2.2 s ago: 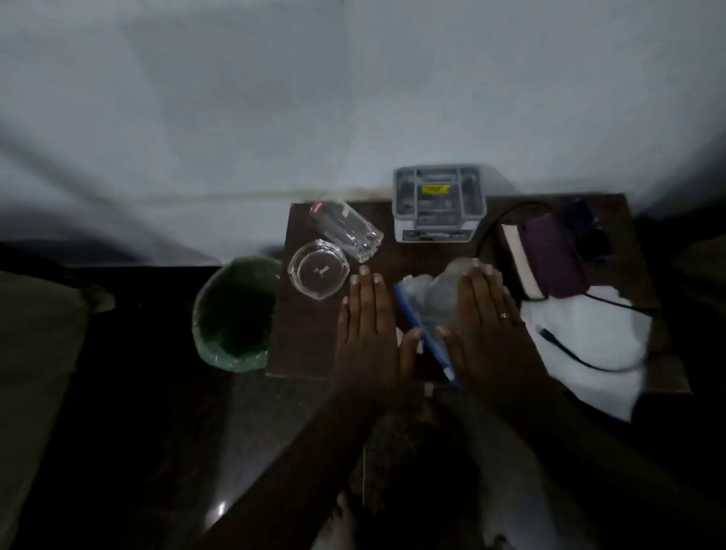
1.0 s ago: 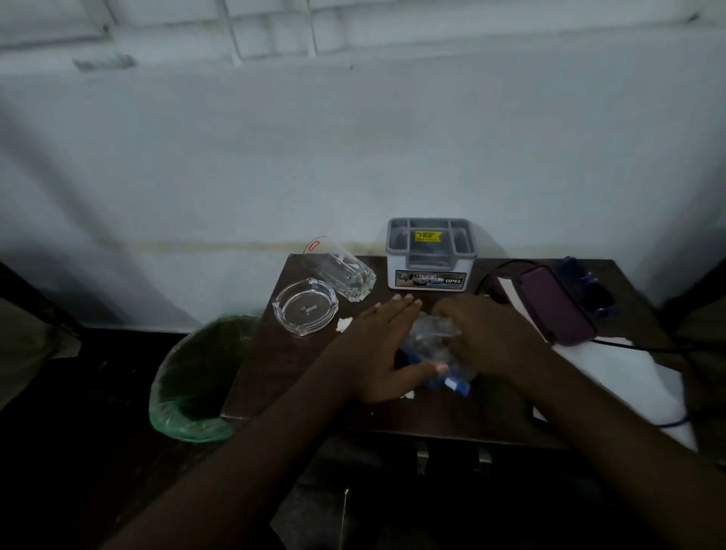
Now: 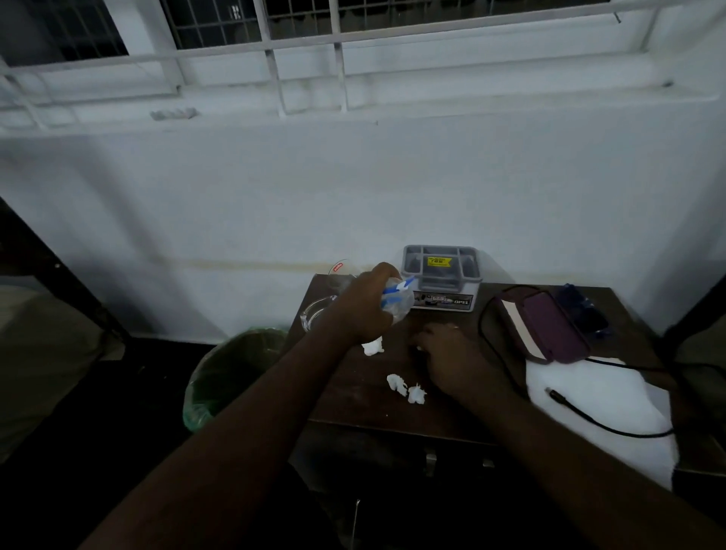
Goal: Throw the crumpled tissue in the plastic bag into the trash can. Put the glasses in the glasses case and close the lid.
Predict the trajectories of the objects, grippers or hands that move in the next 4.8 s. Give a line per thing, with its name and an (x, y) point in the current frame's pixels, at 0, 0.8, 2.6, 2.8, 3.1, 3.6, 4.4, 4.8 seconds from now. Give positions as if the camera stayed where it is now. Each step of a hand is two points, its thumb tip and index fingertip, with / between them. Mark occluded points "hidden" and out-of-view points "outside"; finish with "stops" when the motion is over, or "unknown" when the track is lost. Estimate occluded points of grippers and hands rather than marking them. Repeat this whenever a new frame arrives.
clear zip bag with blue seal: (396, 297) (372, 300) (228, 359) (248, 394) (248, 394) hidden hidden hidden
crumpled white tissue scrap: (416, 395) (391, 388) hidden hidden hidden hidden hidden hidden
purple glasses case: (542, 327) (542, 327) (542, 327) (542, 327) (542, 327) (542, 327) (532, 326) (526, 340)
left hand: (391, 313)/(394, 286) (363, 316)/(368, 289) (220, 343)/(229, 349) (216, 347)/(232, 351) (223, 299)/(246, 316) (444, 270)/(457, 285) (524, 322)/(515, 323) (522, 358)/(523, 334)
right hand: (425, 349)/(411, 341) (384, 390)/(384, 389) (235, 343)/(231, 347) (235, 344)/(238, 344) (233, 326)/(232, 333) (438, 288)/(420, 289) (570, 323)/(570, 325) (568, 324)/(557, 310)

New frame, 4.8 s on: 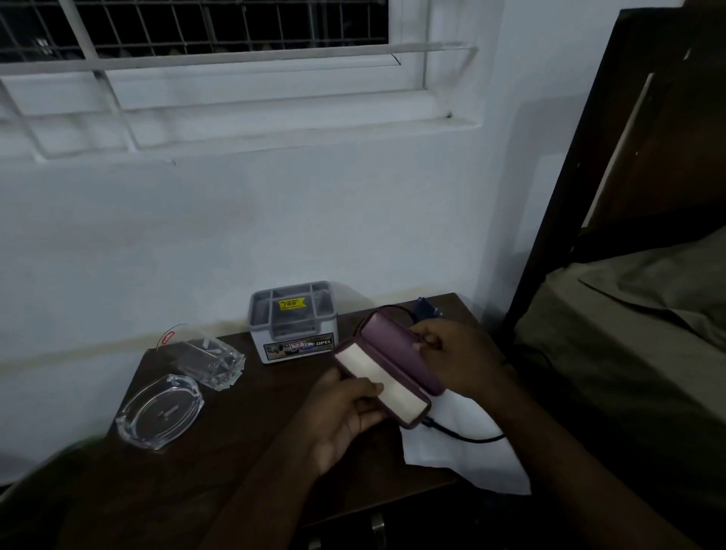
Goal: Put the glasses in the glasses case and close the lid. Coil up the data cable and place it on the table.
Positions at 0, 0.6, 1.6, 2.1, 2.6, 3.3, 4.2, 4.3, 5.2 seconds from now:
purple glasses case: (389, 367) (364, 370) (333, 357) (347, 366) (338, 379) (340, 380) (441, 309) (442, 308) (441, 303)
dark blue sunglasses: (427, 308) (422, 310) (330, 373) (346, 380) hidden hidden hidden hidden hidden
black data cable: (476, 440) (476, 440) (476, 440) (476, 440) (476, 440) (476, 440) (476, 440) (476, 440) (389, 315)
left hand: (383, 393)/(381, 365) (362, 397)/(359, 370) (343, 396)/(350, 369) (344, 396)/(350, 364) (326, 369)/(346, 358) (332, 375)/(345, 367) (385, 385)/(365, 368) (374, 386)/(355, 367) (301, 270)/(322, 284)
right hand: (419, 343)/(408, 330) (431, 297)/(441, 304) (342, 373)/(339, 363) (362, 322)/(362, 308) (350, 372)/(346, 367) (344, 383)/(346, 368) (428, 328)/(459, 312) (426, 330)/(461, 315) (318, 237)/(309, 233)

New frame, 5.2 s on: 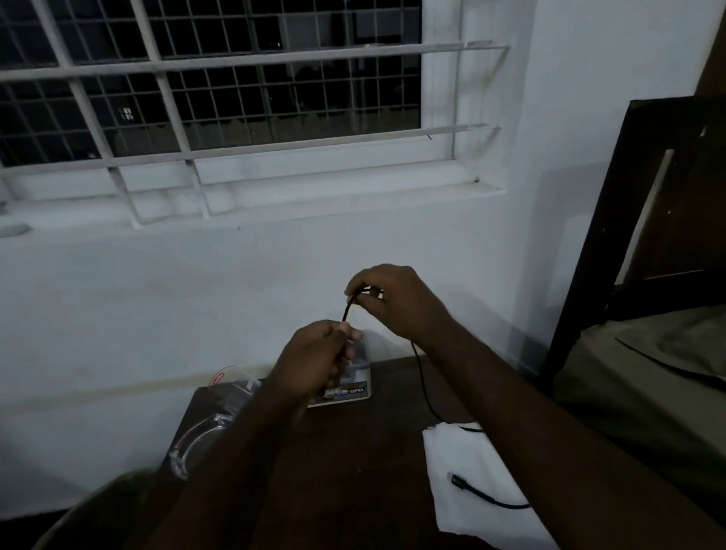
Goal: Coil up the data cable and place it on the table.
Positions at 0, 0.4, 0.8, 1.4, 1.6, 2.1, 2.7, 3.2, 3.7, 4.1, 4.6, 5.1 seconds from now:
black data cable: (422, 380) (356, 387) (317, 282) (338, 295) (311, 256) (302, 237) (302, 231) (319, 284) (319, 286) (328, 312) (322, 317) (332, 299)
left hand: (341, 326)/(360, 340) (302, 243)/(304, 233) (326, 277)/(342, 278) (301, 229)/(314, 231) (315, 253)/(335, 267) (283, 185)/(302, 186) (293, 195)/(314, 206) (325, 250)/(350, 290) (319, 260)/(312, 281) (347, 286)/(328, 303) (336, 288)/(332, 305) (334, 281)/(335, 284)
right hand: (357, 296)/(350, 292) (319, 321)/(314, 319) (344, 266)/(342, 271) (319, 295)/(318, 301) (335, 254)/(336, 260) (337, 262)/(327, 268) (344, 256)/(335, 257) (340, 240)/(333, 239) (340, 274)/(328, 268) (335, 236)/(293, 281) (333, 310)/(322, 295) (347, 287)/(343, 282)

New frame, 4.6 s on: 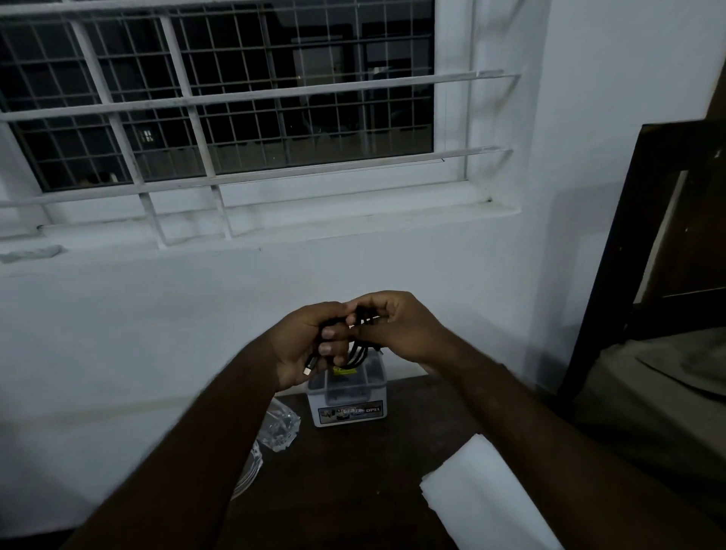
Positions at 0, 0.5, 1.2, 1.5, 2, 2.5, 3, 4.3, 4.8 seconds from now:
black data cable: (349, 340) (357, 322) (353, 327) (350, 327) (354, 339) (355, 328) (354, 335) (344, 343) (347, 342)
left hand: (355, 308)/(351, 325) (352, 301)/(353, 304) (340, 297)/(357, 314) (332, 298)/(353, 317) (337, 308)/(355, 324) (335, 295)/(349, 311) (343, 306)/(355, 316) (325, 302)/(347, 316) (339, 310)/(348, 304)
right hand: (351, 330)/(341, 315) (364, 306)/(361, 302) (369, 329)/(355, 313) (358, 324)/(355, 330) (375, 293)/(369, 294) (364, 304)/(353, 321) (346, 348)/(350, 347) (350, 332)/(348, 325) (356, 333)/(362, 333)

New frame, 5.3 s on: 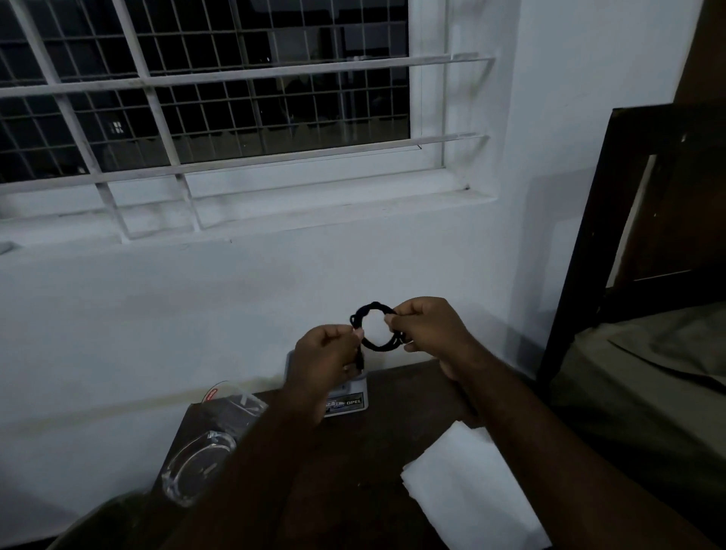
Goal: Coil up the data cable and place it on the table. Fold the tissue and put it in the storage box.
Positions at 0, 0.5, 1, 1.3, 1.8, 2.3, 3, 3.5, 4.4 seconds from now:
black data cable: (375, 327) (414, 382) (412, 386) stops
gray-lidded storage box: (345, 395) (345, 395) (345, 395) (345, 395) (333, 381) (328, 406) (329, 447) stops
stack of white tissues: (471, 488) (471, 488) (471, 488) (471, 488) (471, 488) (471, 488) (490, 508) (488, 499) (479, 499)
left hand: (360, 333)/(360, 335) (411, 398)/(409, 401) (410, 405)/(413, 393) (404, 410)/(414, 387) (327, 370)/(323, 353) (295, 415)/(306, 407) (473, 528)/(459, 497) outside/(464, 519) (489, 536)/(466, 496)
right hand: (387, 319)/(389, 324) (434, 372)/(431, 374) (429, 379)/(432, 380) (431, 379)/(432, 380) (354, 374)/(355, 361) (369, 405)/(367, 400) (489, 418)/(483, 409) (471, 453)/(474, 434) (466, 481)/(463, 457)

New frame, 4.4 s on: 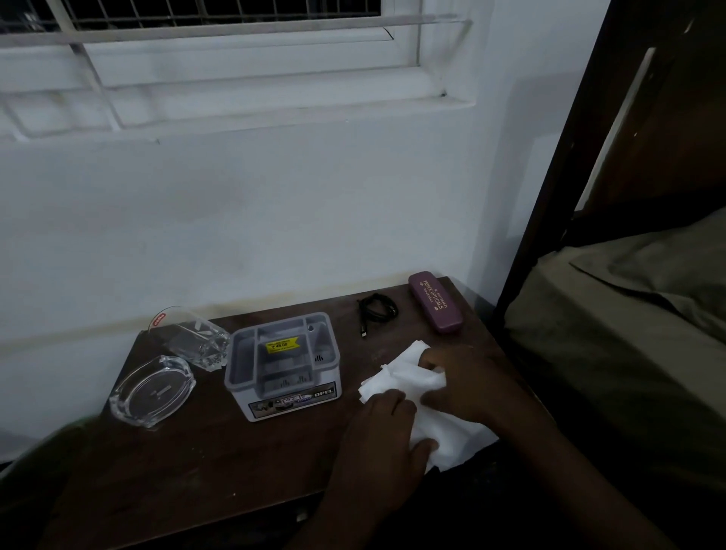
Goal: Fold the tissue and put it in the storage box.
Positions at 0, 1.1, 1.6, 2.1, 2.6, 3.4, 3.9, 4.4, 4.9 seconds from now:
stack of white tissues: (424, 403) (433, 342) (443, 355) (445, 355) (440, 361) (420, 359) (419, 369) (433, 371) (434, 353)
single white tissue sheet: hidden hidden hidden hidden hidden (495, 291) (449, 333) (441, 368) (438, 353)
left hand: (438, 438)/(419, 405) (430, 346)/(426, 327) (438, 349)/(434, 336) (452, 347)/(444, 337) (430, 356)/(422, 339) (417, 364)/(415, 354) (422, 354)/(427, 348) (405, 328)/(427, 337) (422, 349)/(425, 336)
right hand: (420, 393)/(420, 372) (450, 327)/(439, 302) (457, 331)/(449, 313) (456, 325)/(454, 315) (471, 320)/(458, 320) (538, 257)/(521, 265) (439, 295)/(423, 303) (436, 320)/(426, 312) (442, 333)/(427, 335)

